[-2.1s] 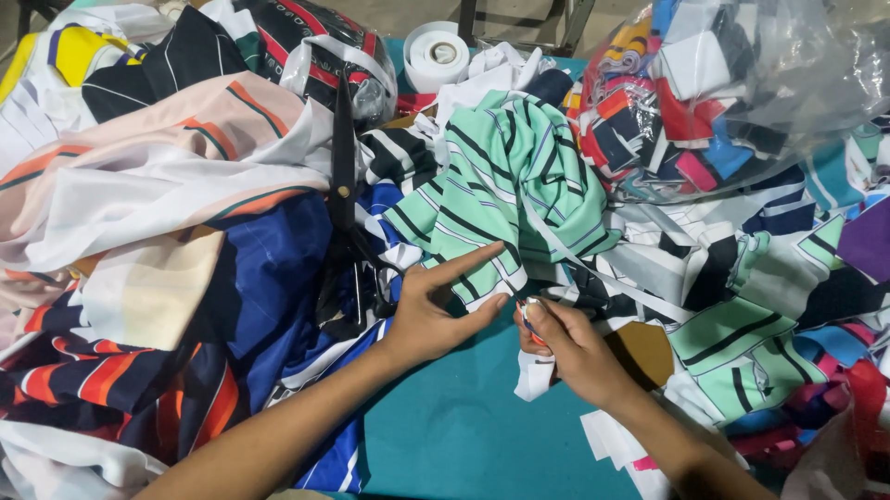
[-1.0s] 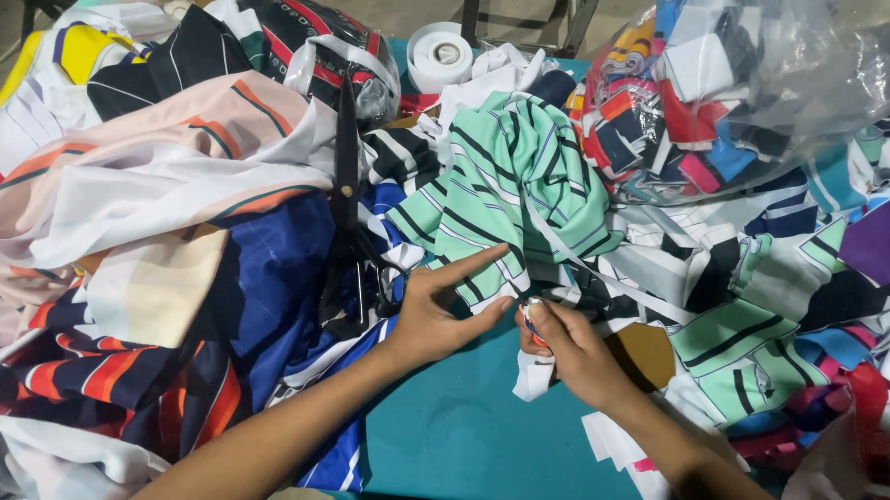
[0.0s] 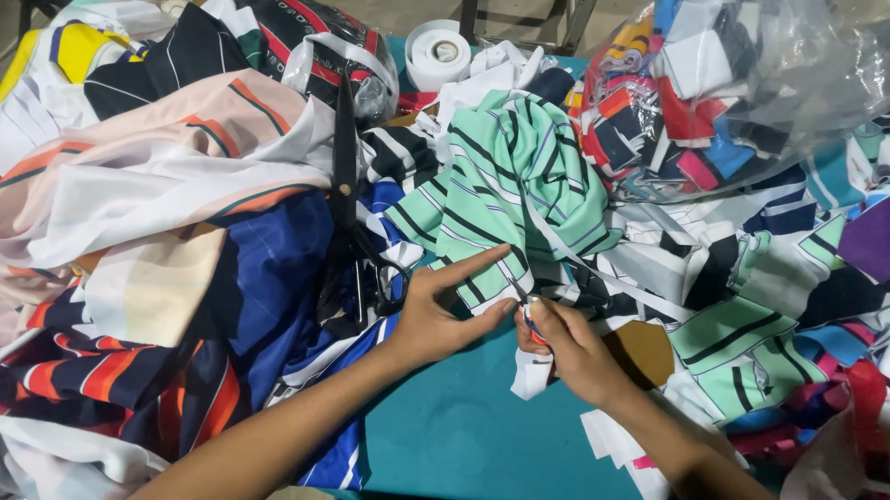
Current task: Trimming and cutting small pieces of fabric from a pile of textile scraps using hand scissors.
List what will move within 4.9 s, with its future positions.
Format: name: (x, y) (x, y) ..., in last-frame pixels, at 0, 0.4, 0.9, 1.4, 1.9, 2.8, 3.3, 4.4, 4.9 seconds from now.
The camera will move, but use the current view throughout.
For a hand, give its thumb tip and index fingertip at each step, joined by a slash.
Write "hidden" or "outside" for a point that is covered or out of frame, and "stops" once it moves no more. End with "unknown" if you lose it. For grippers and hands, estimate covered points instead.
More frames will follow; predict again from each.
left hand: (510, 300)/(505, 245) (508, 300)/(503, 245) (507, 300)/(502, 245) (506, 303)/(501, 245) (509, 305)/(503, 247) (514, 310)/(508, 250) (514, 311)/(509, 251) (518, 314)/(512, 247) (497, 274)/(495, 225)
right hand: (535, 301)/(525, 344) (534, 299)/(527, 341) (532, 301)/(528, 343) (532, 299)/(530, 342) (532, 299)/(529, 343) (534, 304)/(526, 345) (532, 300)/(525, 342) (532, 299)/(534, 346) (537, 295)/(519, 316)

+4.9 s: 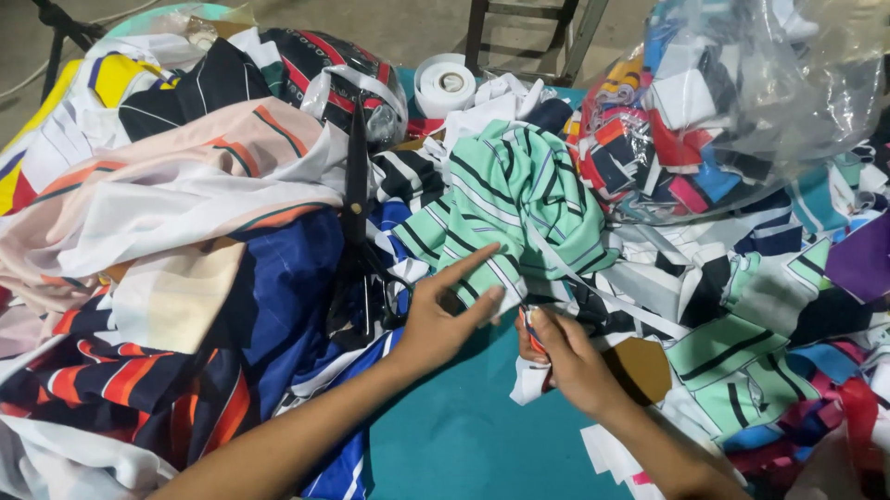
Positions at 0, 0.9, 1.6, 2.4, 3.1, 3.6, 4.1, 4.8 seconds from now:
small orange-handled snips with white fabric strip: (533, 332) (546, 323) (569, 306) (580, 308) (564, 304) (585, 302) (572, 304) (571, 306)
left hand: (501, 292)/(500, 246) (470, 260)/(476, 244) (516, 311)/(530, 274) (494, 285)/(480, 231) (503, 294)/(515, 277) (502, 289)/(512, 291) (512, 304)/(516, 282) (513, 303)/(524, 285)
right hand: (540, 314)/(522, 335) (523, 335)/(527, 347) (544, 307)/(539, 307) (548, 318)/(563, 328) (529, 309)/(542, 332) (557, 296)/(553, 305) (546, 300)/(538, 298) (530, 300)/(536, 296)

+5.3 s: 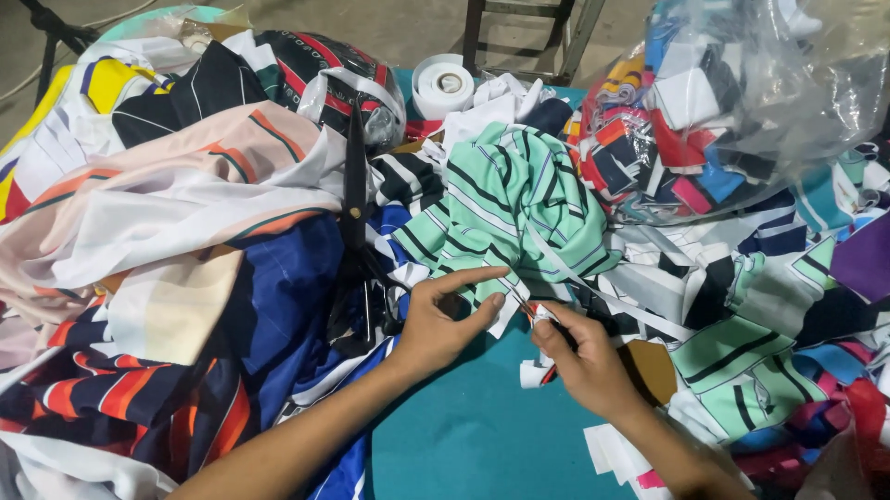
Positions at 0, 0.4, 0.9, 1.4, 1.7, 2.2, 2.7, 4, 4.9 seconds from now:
left hand: (501, 297)/(507, 275) (504, 303)/(510, 270) (513, 316)/(518, 276) (511, 316)/(516, 272) (511, 314)/(516, 270) (514, 315)/(520, 270) (513, 317)/(519, 271) (519, 323)/(526, 277) (521, 324)/(528, 278)
right hand: (540, 320)/(541, 348) (537, 317)/(539, 347) (534, 323)/(531, 343) (534, 324)/(525, 313) (531, 326)/(526, 305) (535, 327)/(526, 313) (536, 326)/(529, 317) (533, 324)/(527, 344) (533, 321)/(536, 354)

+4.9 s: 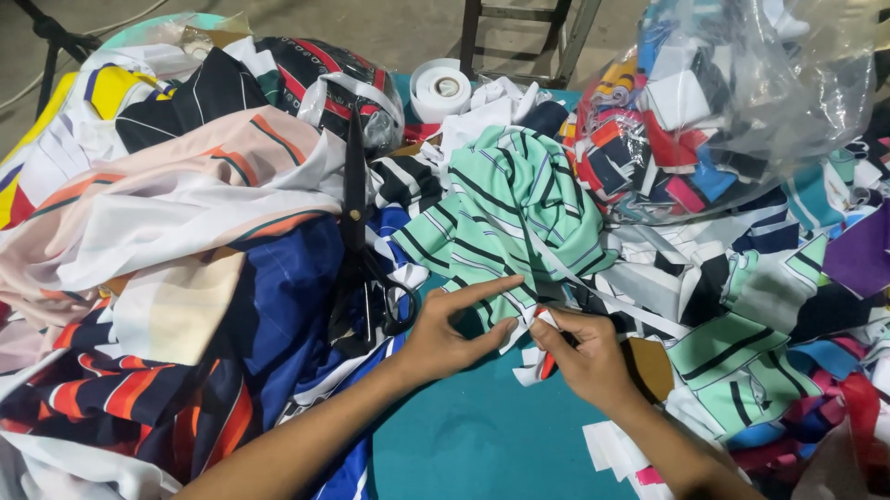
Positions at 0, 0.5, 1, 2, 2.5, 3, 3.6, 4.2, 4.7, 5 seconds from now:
small orange-handled snips with white fabric strip: (549, 336) (550, 337) (549, 337) (548, 341) (549, 341) (549, 337) (549, 332) (534, 341) stops
left hand: (519, 323)/(526, 277) (520, 321)/(527, 273) (523, 322)/(527, 272) (521, 328)/(530, 277) (518, 325)/(526, 273) (507, 309)/(508, 256) (497, 295)/(499, 251) (497, 300)/(491, 253) (507, 312)/(500, 257) (509, 315)/(503, 259)
right hand: (531, 320)/(535, 353) (532, 320)/(539, 354) (530, 316)/(543, 358) (528, 319)/(539, 359) (526, 317)/(541, 360) (542, 317)/(528, 320) (551, 316)/(517, 300) (537, 319)/(529, 354) stops

